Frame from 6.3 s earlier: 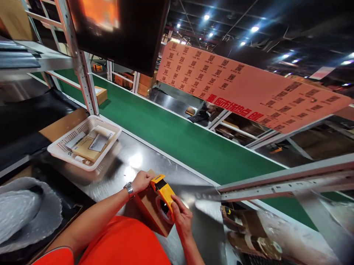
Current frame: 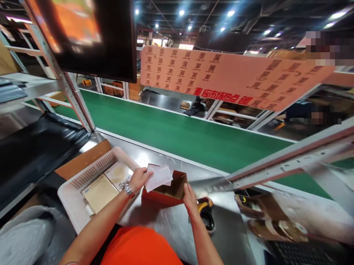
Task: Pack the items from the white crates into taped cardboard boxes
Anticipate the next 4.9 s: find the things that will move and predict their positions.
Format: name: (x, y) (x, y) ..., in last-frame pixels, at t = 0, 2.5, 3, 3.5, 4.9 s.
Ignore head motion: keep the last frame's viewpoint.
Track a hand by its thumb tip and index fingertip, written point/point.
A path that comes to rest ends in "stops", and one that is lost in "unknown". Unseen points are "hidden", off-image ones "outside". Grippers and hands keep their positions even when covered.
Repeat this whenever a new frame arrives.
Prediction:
pair of beige product boxes: (106, 188) (167, 179) (160, 193) (162, 190) (159, 195)
left hand: (151, 171)/(150, 172) (150, 196)/(163, 174) (151, 191)/(147, 174) (155, 199)/(151, 189) (148, 184)/(147, 181)

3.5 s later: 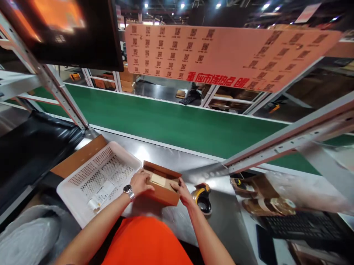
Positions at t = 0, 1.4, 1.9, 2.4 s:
left hand: (154, 190)/(149, 181) (146, 176)/(145, 174) unknown

